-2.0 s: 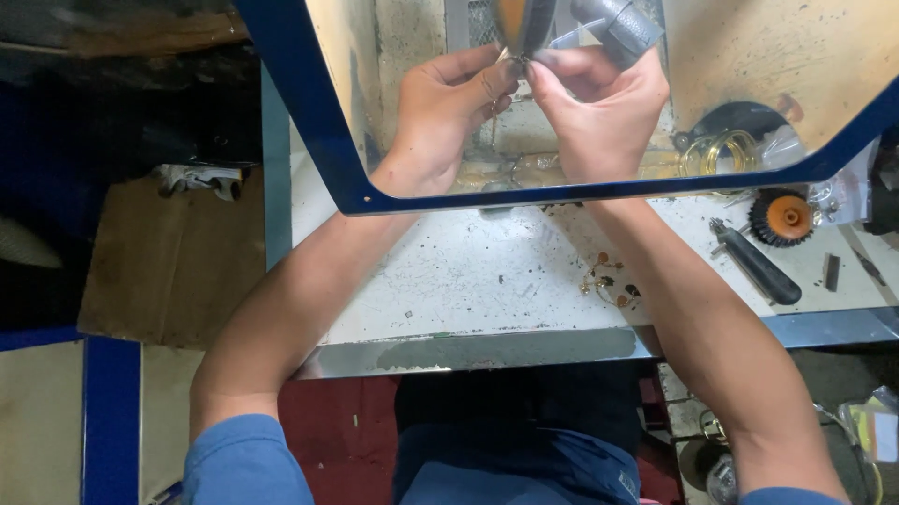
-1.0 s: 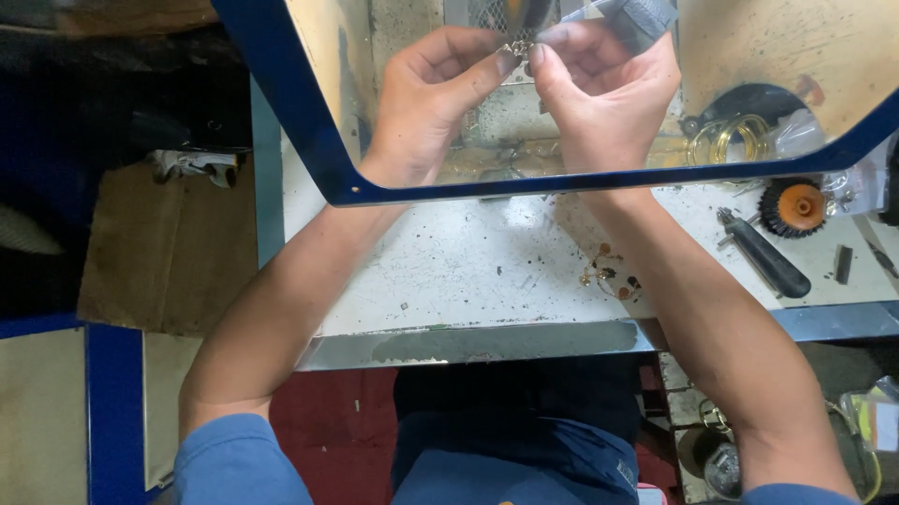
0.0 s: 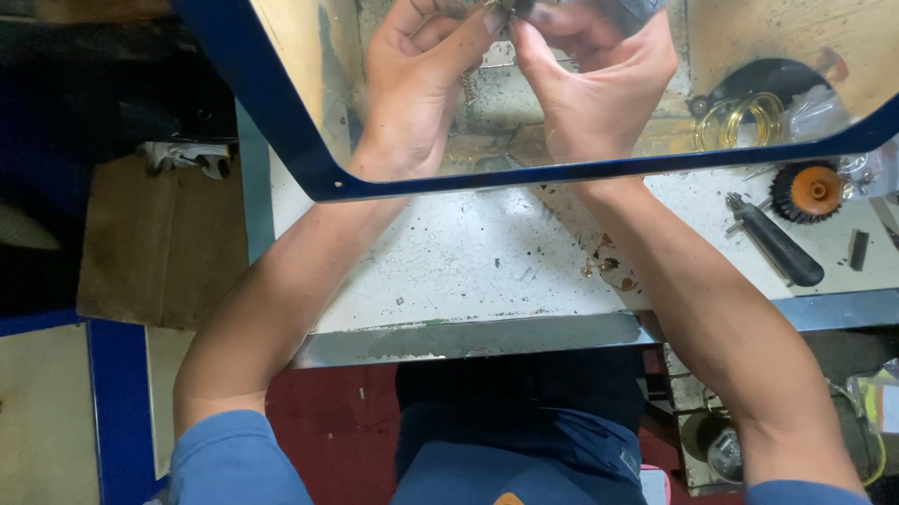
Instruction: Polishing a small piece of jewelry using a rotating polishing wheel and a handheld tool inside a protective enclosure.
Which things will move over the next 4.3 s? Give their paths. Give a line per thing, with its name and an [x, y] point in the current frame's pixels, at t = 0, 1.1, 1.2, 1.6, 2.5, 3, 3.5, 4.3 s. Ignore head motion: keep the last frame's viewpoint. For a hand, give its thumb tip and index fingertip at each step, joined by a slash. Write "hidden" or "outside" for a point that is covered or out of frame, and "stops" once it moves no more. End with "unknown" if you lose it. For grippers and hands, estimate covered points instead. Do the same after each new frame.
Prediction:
gold chain bracelet: [503, 8] [517, 21] [516, 20] [511, 15] [511, 37] [522, 38] [520, 18] [513, 27]
gray cylindrical handheld tool: [635, 8] outside outside outside [634, 8] [646, 9] outside [643, 8]
left hand: [494, 23]/outside [514, 38]/outside [509, 26]/outside [504, 18]/outside [514, 54]/[498, 3] [511, 50]/[517, 36] [506, 20]/[517, 8] [505, 42]/[507, 24]
right hand: [515, 16]/[575, 14] [526, 28]/outside [516, 36]/outside [513, 23]/outside [530, 50]/outside [532, 54]/outside [525, 26]/[569, 5] [526, 48]/[550, 22]

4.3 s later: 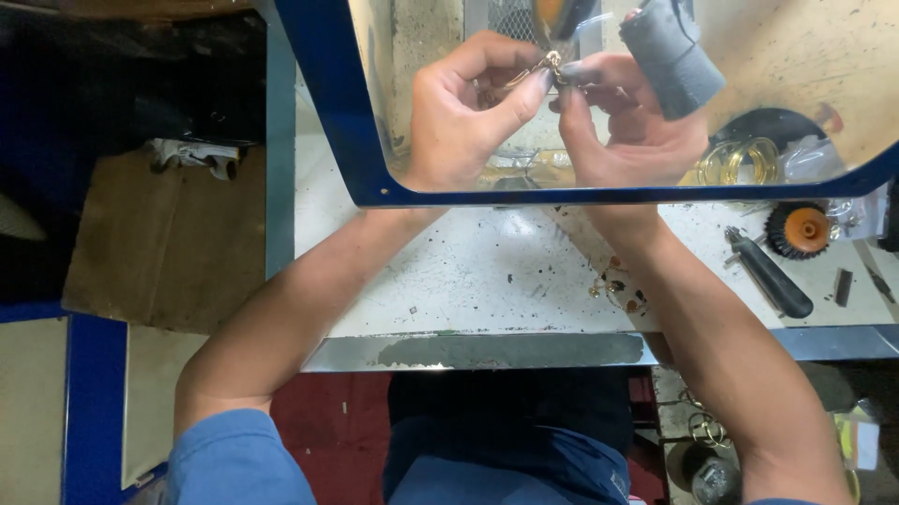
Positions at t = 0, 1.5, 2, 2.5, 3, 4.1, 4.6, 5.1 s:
gold chain bracelet: [552, 65] [543, 56] [547, 75] [543, 63] [539, 51] [545, 71] [541, 53] [539, 64]
gray cylindrical handheld tool: [671, 59] [652, 32] [659, 39] [639, 43] [641, 28] [664, 28] [650, 30] [641, 35]
left hand: [543, 77]/[545, 61] [541, 59]/[543, 47] [544, 88]/[544, 65] [540, 61]/[541, 54] [537, 45]/[541, 38] [547, 82]/[539, 59] [543, 49]/[543, 42] [532, 52]/[533, 45]
right hand: [562, 84]/[588, 64] [555, 62]/[618, 24] [565, 80]/[626, 9] [546, 75]/[606, 17] [543, 62]/[601, 25] [570, 66]/[619, 15] [549, 62]/[603, 31] [555, 65]/[596, 34]

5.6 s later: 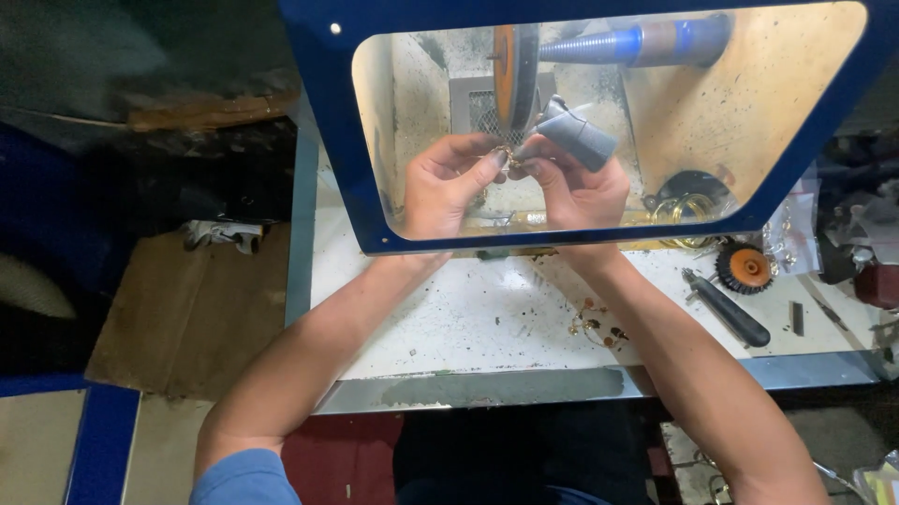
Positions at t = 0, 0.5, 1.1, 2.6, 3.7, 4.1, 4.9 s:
gold chain bracelet: [507, 157] [508, 146] [498, 142] [513, 160] [507, 141] [507, 152] [510, 149]
gray cylindrical handheld tool: [576, 135] [588, 127] [570, 127] [575, 133] [576, 123] [588, 137] [596, 128]
left hand: [505, 158]/[494, 136] [506, 155]/[483, 125] [498, 144]/[468, 138] [510, 164]/[487, 134] [497, 139]/[467, 132] [504, 158]/[474, 126] [506, 158]/[483, 122]
right hand: [520, 155]/[533, 140] [517, 150]/[555, 120] [511, 145]/[541, 127] [526, 158]/[555, 113] [510, 147]/[543, 135] [520, 159]/[562, 112] [526, 152]/[567, 115]

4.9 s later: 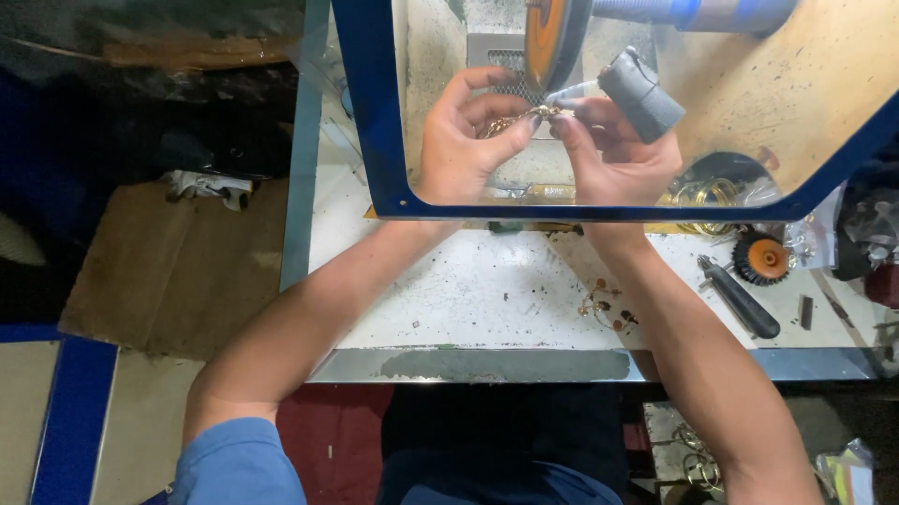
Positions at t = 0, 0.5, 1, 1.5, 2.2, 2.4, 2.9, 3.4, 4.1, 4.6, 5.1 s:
gold chain bracelet: [541, 112] [539, 103] [541, 103] [546, 119] [538, 104] [534, 101] [529, 96] [544, 114] [539, 116] [551, 122] [547, 119]
gray cylindrical handheld tool: [641, 95] [619, 85] [635, 92] [651, 111] [630, 101] [616, 91] [618, 88] [636, 117] [615, 122] [638, 114] [647, 101]
left hand: [536, 122]/[514, 79] [535, 99]/[504, 74] [536, 114]/[504, 76] [540, 127]/[515, 82] [530, 112]/[507, 89] [525, 104]/[506, 85] [523, 101]/[501, 84] [529, 122]/[510, 89] [531, 122]/[512, 95] [540, 131]/[521, 99] [541, 131]/[526, 93]
right hand: [559, 117]/[610, 78] [545, 102]/[590, 96] [548, 113]/[604, 80] [546, 136]/[591, 104] [540, 119]/[562, 106] [536, 110]/[559, 108] [534, 104]/[567, 104] [554, 126]/[625, 75] [540, 131]/[571, 105] [561, 124]/[580, 109] [570, 112]/[586, 96]

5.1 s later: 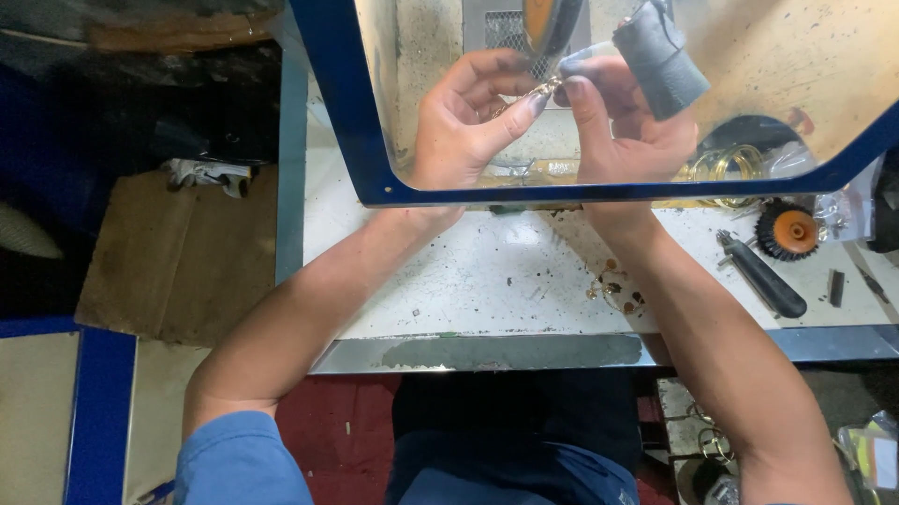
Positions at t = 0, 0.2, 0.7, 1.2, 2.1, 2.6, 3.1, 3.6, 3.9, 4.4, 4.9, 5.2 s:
gold chain bracelet: [546, 88] [543, 86] [540, 88] [540, 85] [543, 64] [540, 86] [542, 85] [539, 83] [537, 68] [536, 69] [550, 76] [549, 82]
gray cylindrical handheld tool: [660, 62] [653, 65] [648, 67] [648, 66] [654, 57] [631, 85] [651, 62] [652, 54] [623, 52] [630, 49] [663, 74] [658, 81]
left hand: [540, 102]/[523, 59] [538, 102]/[523, 57] [537, 101]/[522, 57] [534, 98]/[518, 55] [535, 76]/[508, 23] [534, 96]/[518, 40] [533, 99]/[520, 51] [534, 92]/[516, 43] [530, 70]/[507, 36] [531, 69]/[502, 31] [539, 88]/[513, 40] [541, 92]/[516, 43]
right hand: [572, 78]/[590, 59] [564, 81]/[579, 74] [560, 84]/[573, 76] [549, 94]/[579, 67] [549, 76]/[607, 44] [540, 98]/[567, 69] [564, 84]/[583, 71] [556, 81]/[606, 47] [537, 77]/[589, 56] [539, 69]/[591, 53] [553, 90]/[611, 49] [552, 95]/[584, 78]

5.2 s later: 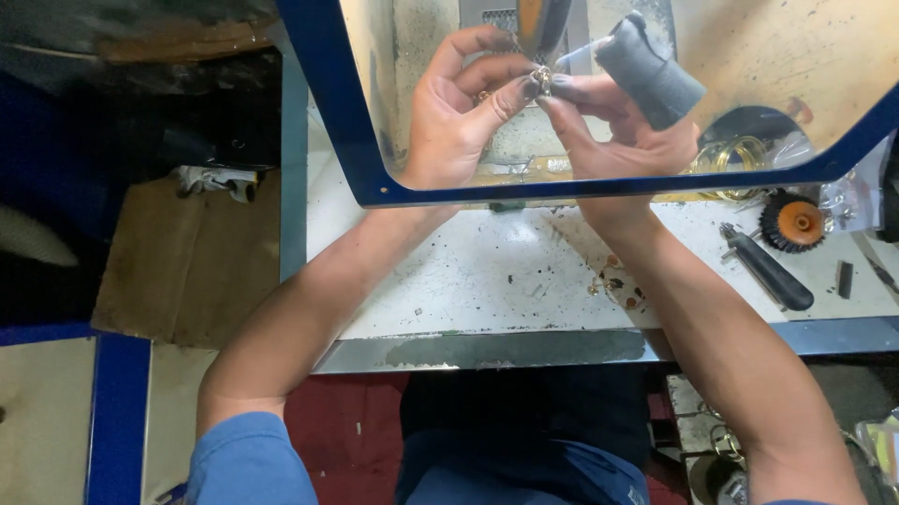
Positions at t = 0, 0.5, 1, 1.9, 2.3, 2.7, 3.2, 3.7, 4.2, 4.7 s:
gold chain bracelet: [541, 77] [534, 69] [529, 66] [545, 78] [546, 96] [538, 107] [524, 104] [528, 75] [527, 80] [538, 67]
gray cylindrical handheld tool: [649, 73] [626, 34] [612, 35] [626, 40] [623, 41] [613, 43] [558, 77] [567, 55] [570, 58] [577, 63]
left hand: [533, 88]/[507, 40] [526, 66]/[496, 40] [522, 66]/[489, 38] [541, 95]/[521, 67] [534, 76]/[524, 76] [538, 91]/[540, 71] [525, 66]/[524, 43] [526, 73]/[513, 31] [525, 68]/[515, 38] [528, 87]/[511, 56]
right hand: [544, 90]/[575, 73] [539, 60]/[599, 25] [542, 56]/[585, 30] [567, 61]/[598, 27] [566, 61]/[599, 29] [548, 74]/[589, 20] [525, 86]/[525, 107] [538, 55]/[557, 94] [535, 57]/[559, 99] [546, 77]/[544, 110]

